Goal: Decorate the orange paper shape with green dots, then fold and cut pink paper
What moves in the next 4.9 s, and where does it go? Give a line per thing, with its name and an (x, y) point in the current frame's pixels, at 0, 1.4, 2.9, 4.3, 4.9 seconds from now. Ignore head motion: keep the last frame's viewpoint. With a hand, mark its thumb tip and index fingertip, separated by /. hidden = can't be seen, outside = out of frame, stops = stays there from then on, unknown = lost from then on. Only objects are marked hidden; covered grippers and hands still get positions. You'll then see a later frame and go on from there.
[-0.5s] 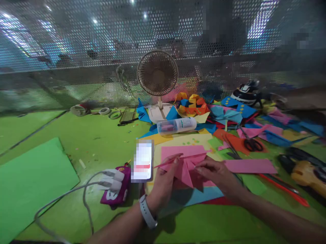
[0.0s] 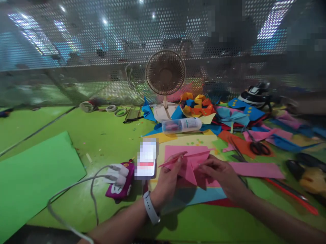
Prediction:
folded pink origami paper: (188, 167) (194, 171) (195, 169) stops
left hand: (182, 158)/(186, 153) (186, 177)/(195, 162) (194, 184)/(197, 170) (193, 191)/(197, 171) (194, 190)/(197, 169)
right hand: (201, 167)/(201, 169) (201, 166)/(203, 171) (197, 163)/(200, 166) (206, 194)/(198, 171) (204, 191)/(197, 169)

